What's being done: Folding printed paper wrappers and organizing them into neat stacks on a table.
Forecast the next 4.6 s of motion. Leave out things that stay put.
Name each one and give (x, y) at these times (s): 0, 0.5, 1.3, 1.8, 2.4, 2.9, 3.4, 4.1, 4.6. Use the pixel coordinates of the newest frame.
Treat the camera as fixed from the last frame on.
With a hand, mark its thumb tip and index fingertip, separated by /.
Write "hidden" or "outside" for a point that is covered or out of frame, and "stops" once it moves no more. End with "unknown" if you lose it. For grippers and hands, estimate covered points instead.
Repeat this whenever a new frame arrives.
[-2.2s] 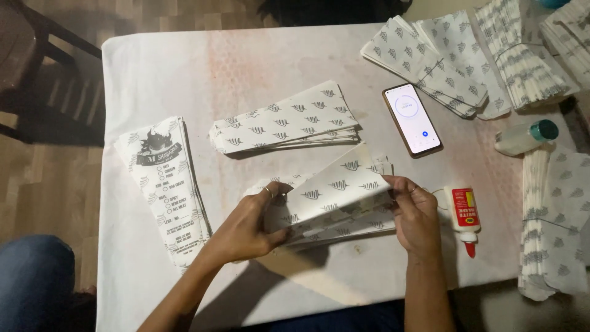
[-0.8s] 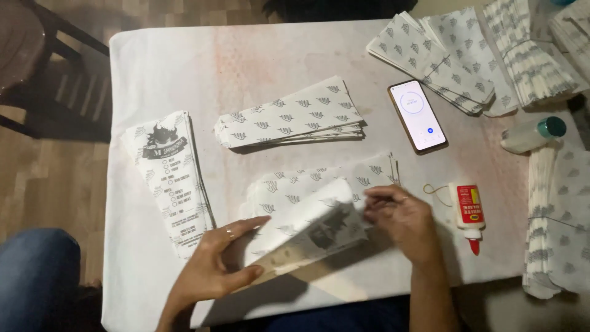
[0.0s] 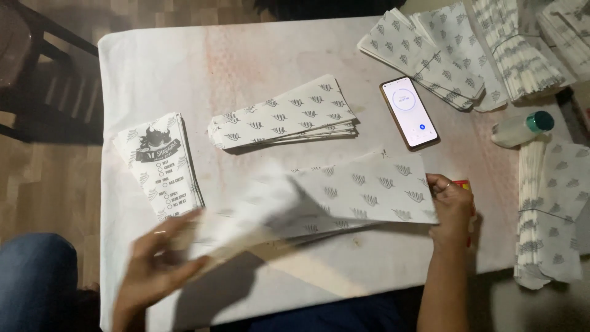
printed paper wrapper bunch: (244, 217) (278, 214) (337, 201) (316, 199) (316, 199) hidden hidden hidden hidden
printed paper wrapper: (360, 192) (351, 201) hidden hidden hidden hidden hidden hidden hidden
printed paper wrapper bunch: (284, 113) (284, 113) (284, 113) (287, 108) (291, 113) (328, 180) (321, 189) (331, 206) (172, 192)
left hand: (207, 260)/(196, 215) (255, 252)/(249, 203) (212, 241)/(208, 210) (276, 141)/(274, 117) (270, 146)/(276, 104) (293, 218)/(294, 167) (287, 222)/(290, 185) (287, 244)/(287, 194) (149, 256)/(117, 210)
right hand: (417, 191)/(423, 176) (382, 186)/(377, 180) (409, 180)/(406, 174) (317, 215)/(324, 177) (353, 196)/(361, 165) (404, 167)/(387, 162) (385, 192)/(381, 176) (392, 189)/(389, 182) (411, 181)/(411, 176)

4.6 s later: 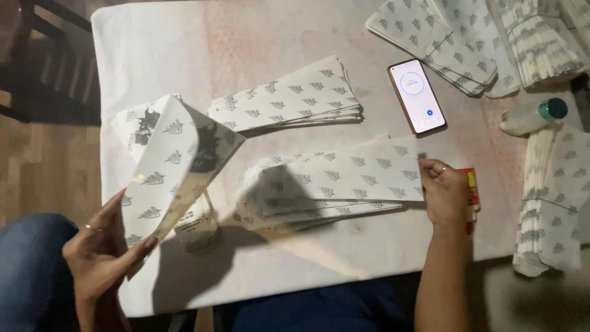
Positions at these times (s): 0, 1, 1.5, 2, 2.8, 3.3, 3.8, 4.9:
printed paper wrapper bunch: (175, 175) (305, 207) (251, 177) (340, 175) (317, 183) (317, 183) hidden hidden
printed paper wrapper: hidden (378, 186) (338, 181) hidden hidden hidden hidden hidden
printed paper wrapper bunch: (288, 96) (288, 96) (288, 96) (288, 96) (295, 92) (312, 105) (340, 166) (234, 179)
left hand: (154, 238)/(120, 192) (267, 246)/(265, 193) (217, 232)/(198, 177) (270, 178)/(277, 145) (270, 111)/(274, 86) (292, 142)/(282, 100) (304, 194)/(312, 153) (201, 215)/(188, 180)
right hand: (416, 167)/(417, 162) (392, 181)/(391, 175) (401, 158)/(398, 151) (401, 175)/(398, 168) (315, 203)/(319, 164) (389, 159)/(383, 143) (386, 171)/(392, 160) (420, 159)/(415, 156)

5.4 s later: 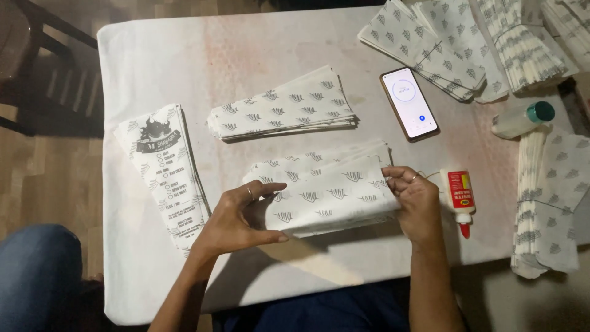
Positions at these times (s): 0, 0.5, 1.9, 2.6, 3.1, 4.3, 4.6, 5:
printed paper wrapper bunch: (327, 198) (193, 195) (311, 186) hidden hidden hidden hidden hidden
printed paper wrapper bunch: (284, 104) (284, 104) (290, 104) (329, 144) (338, 173) (355, 175) (355, 183) (371, 181)
left hand: (287, 241)/(283, 187) (162, 234)/(143, 195) (253, 111)/(261, 101) (292, 180)/(300, 139) (277, 215)/(282, 162) (325, 222)/(296, 169) (295, 218)/(297, 188) (327, 204)/(338, 176)
right hand: (381, 193)/(383, 172) (407, 172)/(408, 162) (347, 199)/(344, 181) (379, 155)/(388, 130) (391, 159)/(398, 148) (415, 178)/(428, 161) (411, 177)/(420, 164) (436, 186)/(443, 167)

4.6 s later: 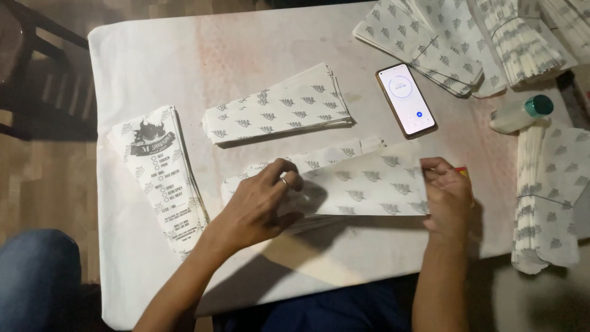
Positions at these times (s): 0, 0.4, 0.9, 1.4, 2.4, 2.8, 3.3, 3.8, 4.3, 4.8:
printed paper wrapper bunch: (355, 184) (372, 182) (346, 182) (324, 180) (314, 180) (314, 180) (314, 180) (314, 180) (314, 180) hidden
printed paper wrapper: hidden hidden (425, 182) (506, 167) hidden hidden hidden hidden hidden hidden
printed paper wrapper bunch: (278, 105) (278, 105) (278, 105) (278, 105) (287, 101) (291, 99) (323, 136) (310, 93) (328, 108) (331, 161)
printed paper wrapper bunch: hidden hidden hidden hidden hidden hidden hidden (338, 126) (316, 120) (288, 112)
left hand: (295, 220)/(296, 191) (327, 206)/(338, 177) (309, 207)/(316, 195) (296, 202)/(296, 189) (252, 120)/(254, 106) (254, 130)/(256, 104) (286, 175)/(290, 134) (277, 118)/(282, 113) (281, 123)/(286, 123) (270, 198)/(272, 180)
right hand: (412, 177)/(421, 164) (437, 186)/(444, 166) (449, 188)/(456, 174) (547, 188)/(548, 187) (387, 169)/(387, 162) (396, 165)/(396, 157) (393, 140)/(394, 123) (370, 118)/(377, 115) (370, 108)/(375, 98) (379, 149)/(384, 138)

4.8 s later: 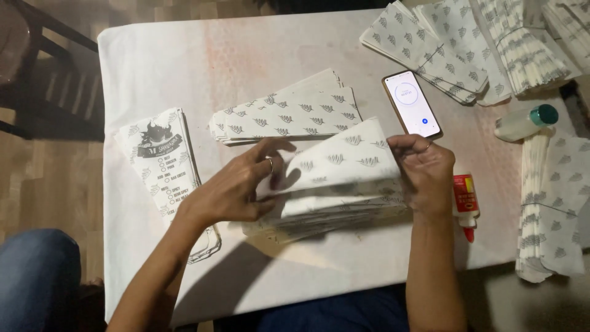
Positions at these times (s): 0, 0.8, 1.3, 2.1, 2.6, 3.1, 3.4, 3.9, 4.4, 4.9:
printed paper wrapper bunch: (336, 164) (242, 206) (293, 217) (188, 209) (302, 220) (319, 184) (319, 184) (319, 184) hidden hidden
printed paper wrapper: hidden (357, 178) (343, 169) hidden hidden hidden hidden hidden hidden hidden
printed paper wrapper: hidden hidden hidden (335, 178) (306, 174) hidden hidden hidden hidden hidden
printed paper wrapper bunch: (290, 114) (290, 114) (290, 114) (290, 114) (290, 114) (290, 114) (296, 112) (303, 115) (342, 171) (340, 178)
left hand: (275, 200)/(277, 183) (190, 242)/(202, 198) (248, 252)/(258, 210) (158, 252)/(143, 211) (259, 255)/(272, 215) (271, 149)/(268, 124) (269, 118)/(277, 102) (266, 132)/(273, 99) (300, 214)/(298, 161) (297, 224)/(298, 181)
right hand: (384, 153)/(388, 142) (409, 176)/(415, 163) (384, 172)/(379, 169) (399, 178)/(399, 161) (378, 209)/(353, 181) (391, 178)/(388, 172) (402, 182)/(412, 172) (405, 180)/(409, 171) (389, 166)/(395, 154) (416, 159)/(392, 155)

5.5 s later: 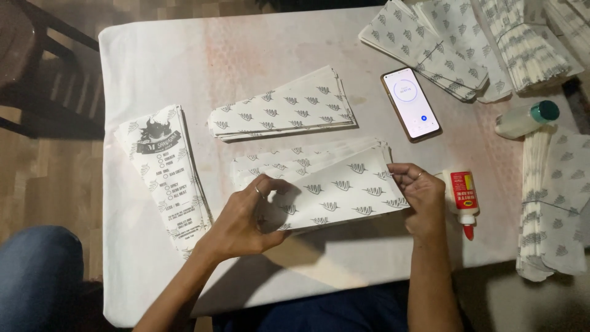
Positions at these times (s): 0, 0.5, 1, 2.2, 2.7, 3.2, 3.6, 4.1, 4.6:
printed paper wrapper bunch: (336, 192) (181, 192) (301, 211) (315, 207) (324, 186) (324, 186) (324, 186) hidden hidden
printed paper wrapper: hidden (334, 176) (306, 169) hidden hidden hidden hidden hidden hidden
printed paper wrapper bunch: (282, 104) (282, 104) (282, 104) (282, 104) (289, 103) (294, 105) (300, 97) (332, 175) (335, 182)
left hand: (287, 234)/(287, 192) (152, 249)/(124, 213) (266, 252)/(269, 215) (270, 244)/(272, 206) (258, 127)/(267, 99) (251, 116)/(268, 95) (281, 139)/(269, 103) (299, 221)/(292, 169) (295, 227)/(295, 177)
right hand: (386, 182)/(389, 166) (402, 170)/(408, 159) (353, 210)/(359, 183) (371, 194)/(368, 186) (396, 176)/(402, 161) (415, 176)/(421, 165) (403, 171)/(407, 162) (401, 159)/(382, 154) (384, 181)/(384, 169)

